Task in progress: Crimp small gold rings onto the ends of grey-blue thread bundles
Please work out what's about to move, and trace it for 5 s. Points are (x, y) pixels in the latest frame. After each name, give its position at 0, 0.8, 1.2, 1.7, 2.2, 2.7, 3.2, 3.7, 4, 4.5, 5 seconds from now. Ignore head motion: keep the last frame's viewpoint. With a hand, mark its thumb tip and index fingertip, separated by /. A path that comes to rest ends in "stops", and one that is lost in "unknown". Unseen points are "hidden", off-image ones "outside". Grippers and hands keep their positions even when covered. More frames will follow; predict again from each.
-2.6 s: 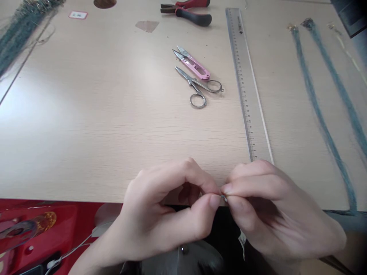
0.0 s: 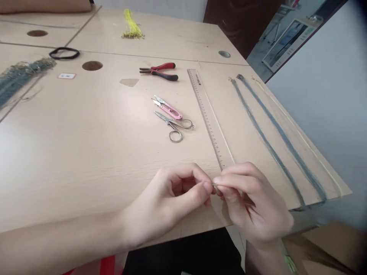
small gold ring: (216, 187) (216, 197) stops
left hand: (213, 185)/(212, 203) (209, 202)/(207, 214) (210, 202)/(209, 213) (211, 201)/(207, 210) (214, 200)/(209, 211) stops
right hand: (220, 185)/(214, 186) (217, 188)/(227, 210) (218, 187)/(225, 207) (216, 192)/(229, 209) (216, 192)/(230, 210) (217, 192)/(230, 209) (216, 191)/(230, 210) (215, 193)/(229, 209) stops

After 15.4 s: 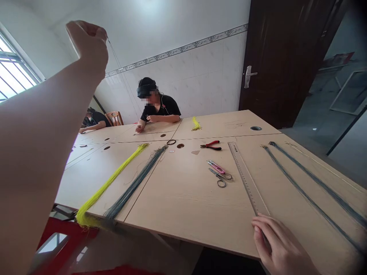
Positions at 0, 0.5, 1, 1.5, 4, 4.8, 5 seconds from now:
single grey-blue thread: (131, 90) (150, 95) (174, 101) (209, 191) (219, 202) (227, 205) (227, 203)
right hand: (257, 231)/(253, 224) (257, 231)/(253, 224) (257, 231)/(252, 225) (254, 227)/(251, 223) (255, 161)/(258, 165) (218, 166)/(218, 172) (218, 166)/(218, 172)

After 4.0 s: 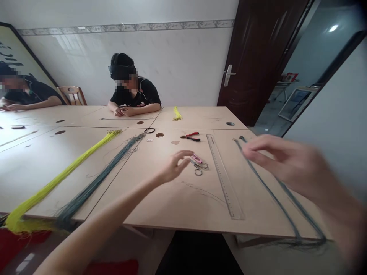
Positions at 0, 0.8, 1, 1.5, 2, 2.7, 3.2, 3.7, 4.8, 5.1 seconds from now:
single grey-blue thread: (198, 189) (204, 192) (203, 190) (203, 190) (202, 190) (186, 180) (189, 182) (190, 186) (198, 175) (198, 177)
left hand: (189, 156)/(192, 154) (201, 158)/(200, 160) (200, 158)/(199, 162) (201, 161)/(201, 165) (199, 159)/(198, 164) (152, 136)/(153, 138) unknown
right hand: (235, 150)/(236, 154) (198, 156)/(197, 162) (198, 156)/(197, 162) (199, 157)/(199, 159) (199, 158)/(197, 159) (203, 154)/(202, 156) (202, 157)/(201, 160) (201, 158)/(200, 161) (207, 155)/(205, 158) (203, 158)/(200, 161)

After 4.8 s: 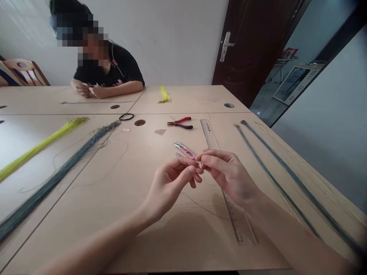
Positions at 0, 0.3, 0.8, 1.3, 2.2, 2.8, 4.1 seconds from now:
small gold ring: (198, 159) (194, 166) (191, 165) (192, 165) (195, 165) hidden hidden
single grey-blue thread: (186, 196) (185, 198) (184, 197) (186, 198) (185, 197) (158, 163) (161, 172)
left hand: (195, 166)/(200, 170) (196, 167)/(199, 177) (192, 167)/(194, 176) (191, 169)/(193, 175) (191, 167)/(192, 177) (102, 117)/(96, 120) (195, 193)/(193, 204)
right hand: (201, 158)/(197, 162) (194, 163)/(188, 169) (193, 165)/(187, 166) (195, 165)/(193, 167) (202, 163)/(197, 164) (219, 164)/(222, 164) unknown

